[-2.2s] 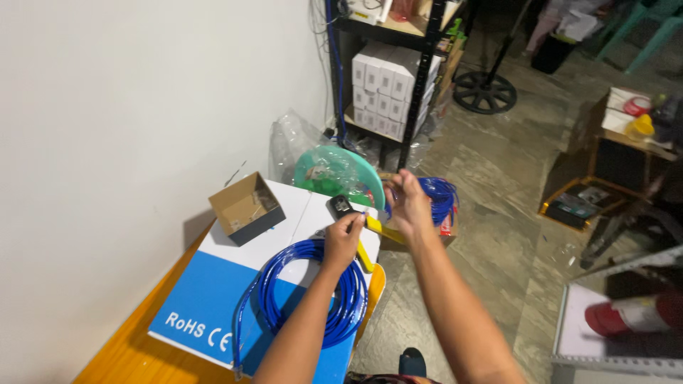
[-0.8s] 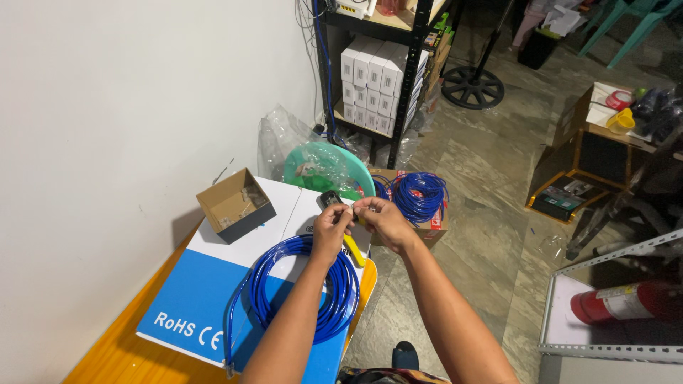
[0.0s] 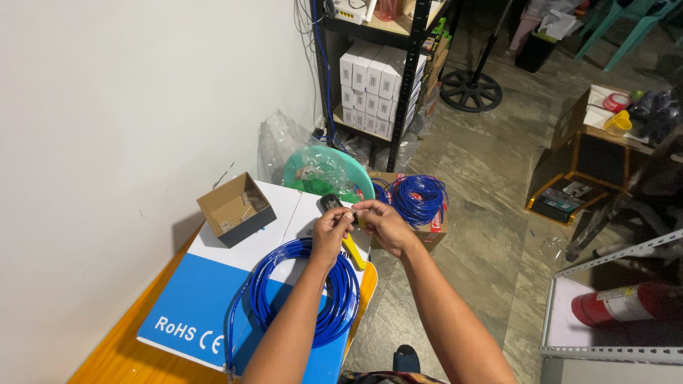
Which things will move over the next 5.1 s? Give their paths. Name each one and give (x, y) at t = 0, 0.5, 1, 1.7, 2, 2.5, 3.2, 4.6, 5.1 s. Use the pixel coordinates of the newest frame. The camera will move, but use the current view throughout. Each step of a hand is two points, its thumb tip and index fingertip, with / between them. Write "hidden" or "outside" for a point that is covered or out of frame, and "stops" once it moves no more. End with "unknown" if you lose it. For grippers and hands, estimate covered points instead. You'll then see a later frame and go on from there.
clear RJ45 connector: hidden hidden hidden hidden (364, 203) (357, 205) (353, 203) stops
right hand: (360, 213)/(355, 208) (359, 211)/(359, 212) (357, 208)/(357, 215) (381, 193)/(373, 190) (373, 198)/(372, 190) (364, 198)/(358, 190) (359, 199)/(350, 193) (359, 205)/(349, 199) (356, 205)/(348, 199)

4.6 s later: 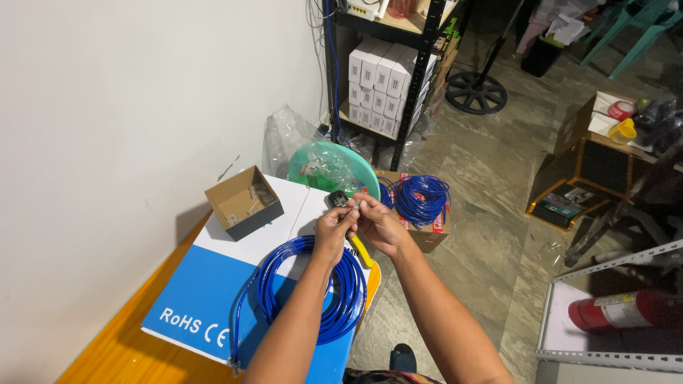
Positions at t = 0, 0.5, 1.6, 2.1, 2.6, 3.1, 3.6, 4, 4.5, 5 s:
left hand: (357, 212)/(356, 212) (356, 212)/(355, 213) (355, 213)/(337, 213) (353, 216)/(348, 208) (356, 213)/(358, 211) stops

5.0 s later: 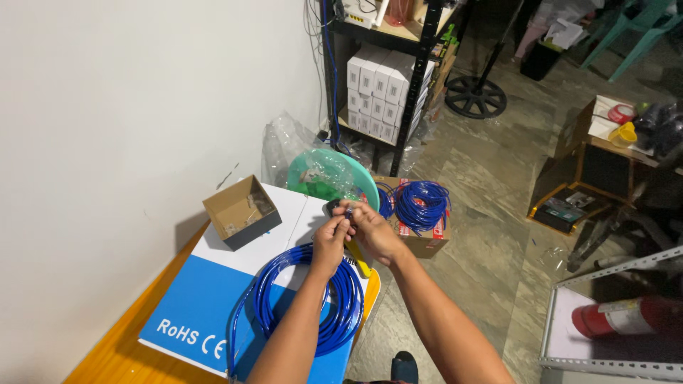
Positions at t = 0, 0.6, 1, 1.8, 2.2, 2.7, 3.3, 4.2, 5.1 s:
right hand: (359, 209)/(345, 203) (357, 208)/(345, 215) (359, 212)/(346, 219) (349, 206)/(350, 202) (347, 213)/(347, 204) (345, 213)/(345, 205) (347, 205)/(350, 198) (343, 214)/(344, 204) (350, 215)/(349, 208)

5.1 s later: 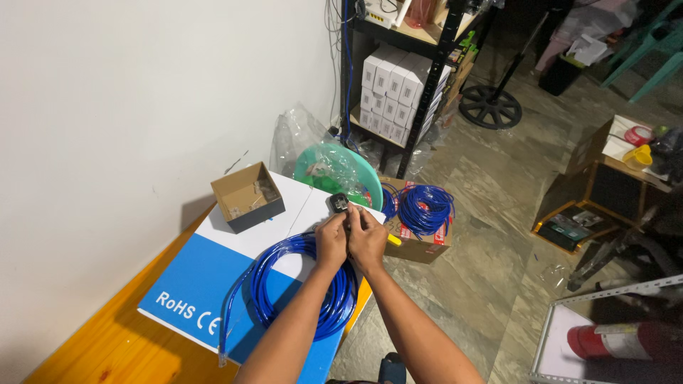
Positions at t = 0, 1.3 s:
yellow-handled crimping tool: (356, 223) (397, 224)
clear RJ45 connector: (351, 208) (355, 190)
left hand: (345, 221)/(349, 212) (355, 202)/(357, 189)
right hand: (352, 210)/(352, 204) (398, 225)/(383, 216)

